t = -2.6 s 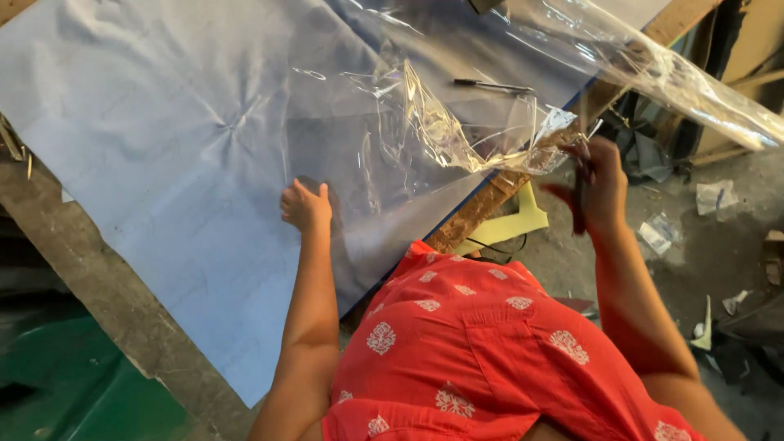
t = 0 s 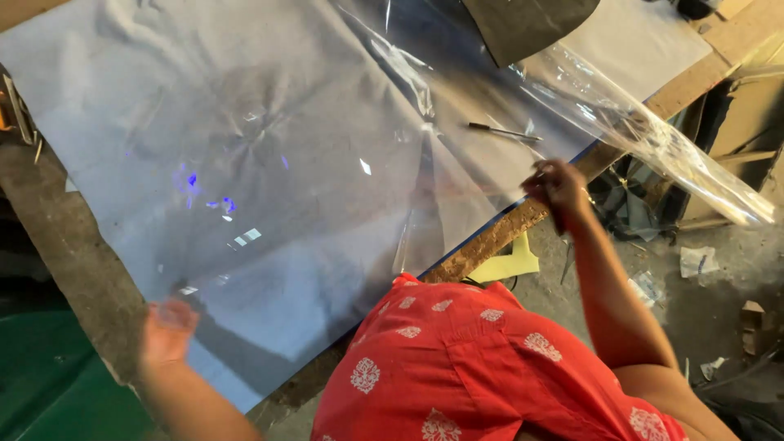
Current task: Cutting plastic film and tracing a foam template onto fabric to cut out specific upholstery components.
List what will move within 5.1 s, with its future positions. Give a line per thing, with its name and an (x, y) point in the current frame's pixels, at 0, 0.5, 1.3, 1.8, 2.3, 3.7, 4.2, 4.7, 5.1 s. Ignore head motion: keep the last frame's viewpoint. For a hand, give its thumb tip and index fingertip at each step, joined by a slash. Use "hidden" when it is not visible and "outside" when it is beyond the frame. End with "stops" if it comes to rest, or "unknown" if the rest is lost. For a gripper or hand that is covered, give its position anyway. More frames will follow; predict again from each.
black foam template with star cutout: (529, 22) (529, 22) (529, 22) (529, 22) outside (293, 234) (223, 271) outside (5, 386)
dark-handled scissors: (555, 208) (521, 197) (654, 46) outside (678, 108) (612, 83) stops
clear plastic film offcut: (355, 208) (357, 213) outside outside outside hidden hidden hidden hidden
left hand: (144, 300)/(155, 296) (266, 275)/(266, 288) outside outside outside (328, 278)/(319, 285) (194, 377)/(172, 372) outside outside
right hand: (540, 178)/(540, 165) (508, 167)/(507, 185) (677, 55)/(668, 33) outside (685, 69)/(695, 58) unknown

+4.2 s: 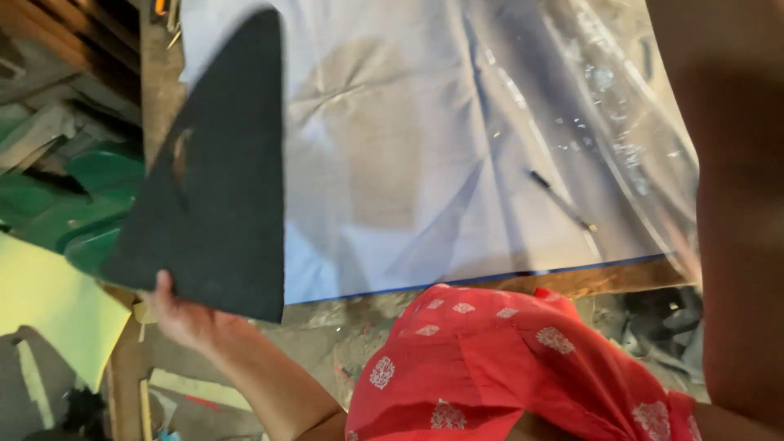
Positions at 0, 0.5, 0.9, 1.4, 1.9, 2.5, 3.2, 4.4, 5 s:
black foam template with star cutout: (220, 196) outside (49, 200) (323, 134) (338, 153) (338, 153) (343, 197) (357, 203) (355, 201)
black pen: (562, 201) (562, 201) (562, 201) (562, 201) (534, 218) (436, 239) (527, 221) (509, 214) (517, 211)
left hand: (155, 264)/(146, 252) outside (53, 286)/(43, 271) (376, 180)/(374, 178) (281, 223)/(279, 224) (278, 238)/(283, 237) (186, 244)/(182, 239) (204, 266)/(201, 260) (194, 266)/(198, 261)

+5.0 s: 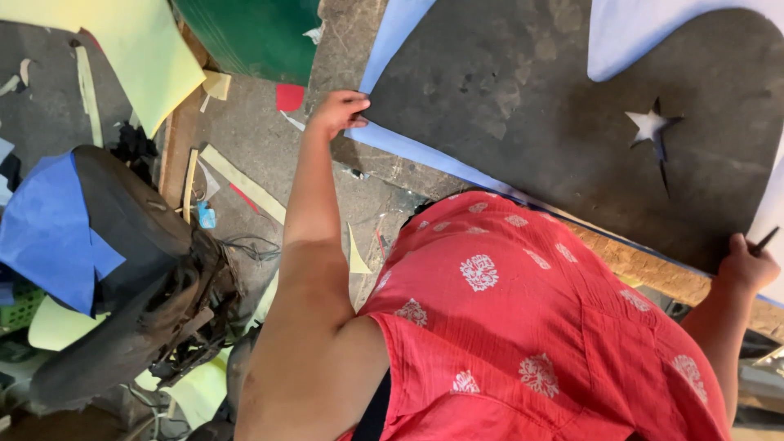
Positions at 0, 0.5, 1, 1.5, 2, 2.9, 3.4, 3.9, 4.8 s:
black pen: (762, 244) (739, 240) (761, 238) (755, 230) (764, 256) (771, 277) (764, 271) (641, 191) (394, 32)
left hand: (370, 102)/(369, 96) (377, 110)/(364, 116) (370, 114)/(362, 112) (371, 118)/(362, 115) (372, 119)/(364, 118) (367, 127)/(364, 123) (368, 124)/(364, 122) (482, 103)/(480, 67) (486, 91)/(472, 85)
right hand: (736, 229)/(737, 234) (721, 232)/(721, 241) (740, 223)/(740, 230) (723, 227)/(730, 236) (722, 249)/(732, 254) (741, 264)/(742, 262) (722, 247)/(728, 254) unknown

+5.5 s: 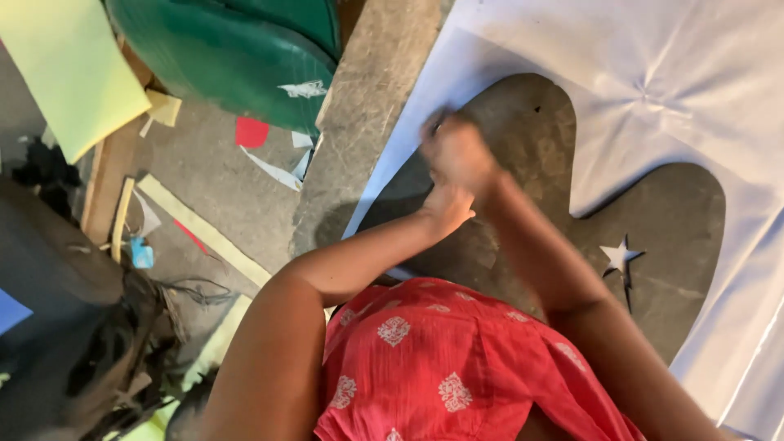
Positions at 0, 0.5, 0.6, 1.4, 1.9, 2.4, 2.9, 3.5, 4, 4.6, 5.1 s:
black pen: (436, 125) (502, 68) (535, 52) (586, 65) (595, 71) (590, 70) (599, 75) (582, 211) (588, 126) (656, 179) (652, 193)
left hand: (471, 210)/(474, 166) (490, 155)/(513, 130) (486, 157)/(519, 124) (484, 181)/(538, 123) (484, 183)/(537, 121) (484, 183)/(538, 121) (485, 182)/(537, 122) (482, 185)/(532, 130) stops
right hand: (439, 135)/(438, 131) (491, 70)/(507, 97) (521, 51)/(531, 79) (572, 58)/(575, 76) (564, 59)/(569, 77) (564, 58)/(570, 75) (570, 69)/(576, 84) (570, 203)/(569, 216) (570, 120)/(573, 127) (621, 189)/(622, 195) (637, 181)/(636, 187)

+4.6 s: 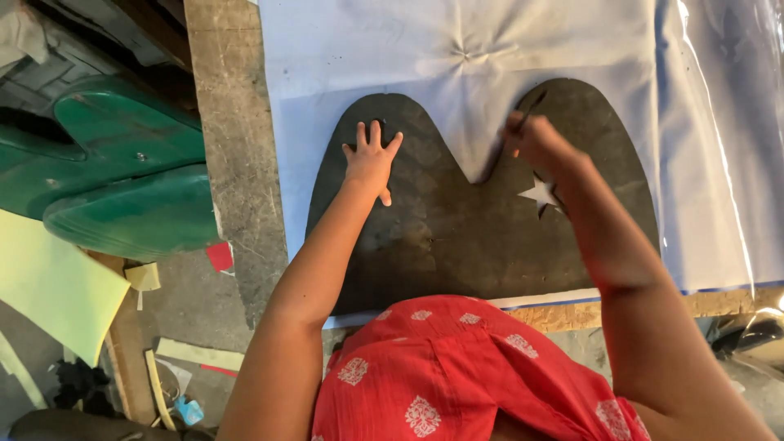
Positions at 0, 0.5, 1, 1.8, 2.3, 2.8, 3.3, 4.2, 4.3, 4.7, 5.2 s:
black pen: (527, 113) (531, 126) (593, 84) (551, 58) (626, 50) (613, 51) (608, 52) (649, 160) (659, 216) (642, 179) (606, 104)
left hand: (387, 203)/(398, 135) (388, 203)/(398, 135) (463, 176)/(466, 154) (520, 224)/(536, 169) (520, 228)/(535, 171) (519, 225)/(536, 169) (522, 227)/(536, 170) (521, 229)/(535, 170) (522, 227)/(539, 170) (522, 230)/(530, 172) (527, 232)/(535, 173)
right hand: (506, 138)/(510, 142) (512, 124)/(516, 129) (557, 99)/(555, 104) (538, 74)/(539, 81) (601, 63)/(595, 63) (586, 68)/(587, 68) (584, 67)/(586, 69) (625, 155)/(627, 154) (638, 204)/(640, 201) (625, 195)/(631, 195) (592, 114)/(593, 116)

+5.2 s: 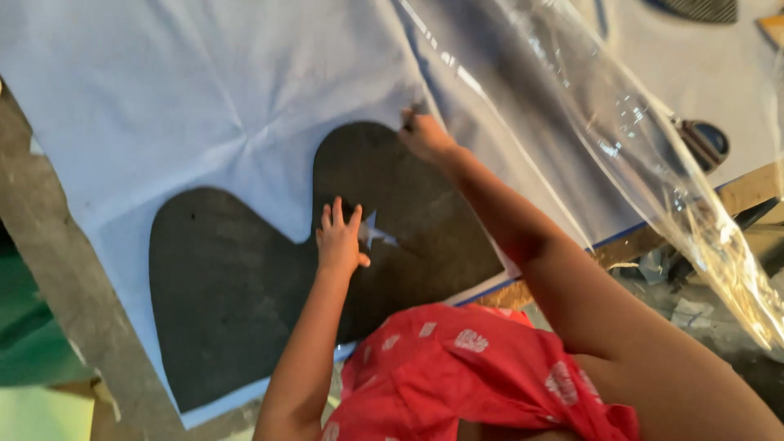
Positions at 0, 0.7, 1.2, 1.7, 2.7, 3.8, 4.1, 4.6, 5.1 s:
black foam template with star cutout: (306, 272) (300, 279) (247, 275) (370, 197) (565, 73) stops
black pen: (410, 119) (474, 249) (463, 272) (436, 208) (391, 104) (218, 154) (216, 147) (410, 113) (452, 163)
rectangular clear plastic film sheet: hidden hidden hidden (291, 251) (291, 251) (291, 251) (291, 251) (303, 241) (301, 210)
left hand: (366, 265)/(357, 208) (352, 267)/(334, 227) (291, 340)/(274, 332) (177, 348)/(148, 363) (149, 365)/(146, 376) (152, 363)/(147, 375) (155, 359)/(150, 371) (136, 365)/(136, 360) (298, 169)/(286, 155)
right hand: (400, 133)/(406, 132) (467, 234)/(478, 236) (409, 231)/(435, 232) unknown

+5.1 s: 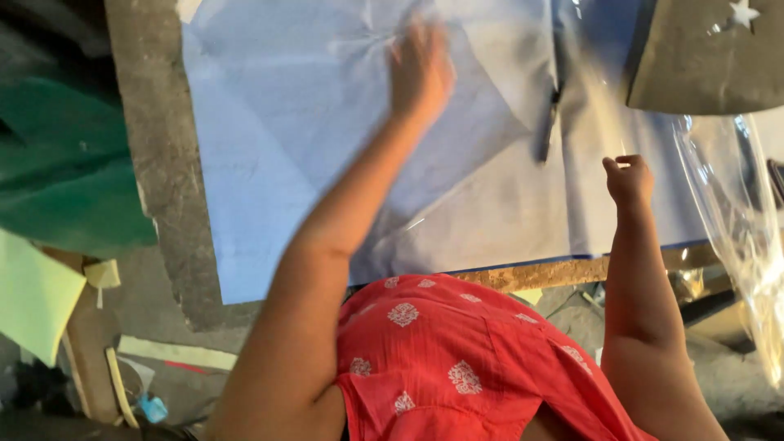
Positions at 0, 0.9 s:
rectangular clear plastic film sheet: (380, 135) (310, 201)
left hand: (432, 69)/(430, 49) (281, 307)/(281, 314)
right hand: (609, 158)/(617, 159) (701, 102)/(712, 90)

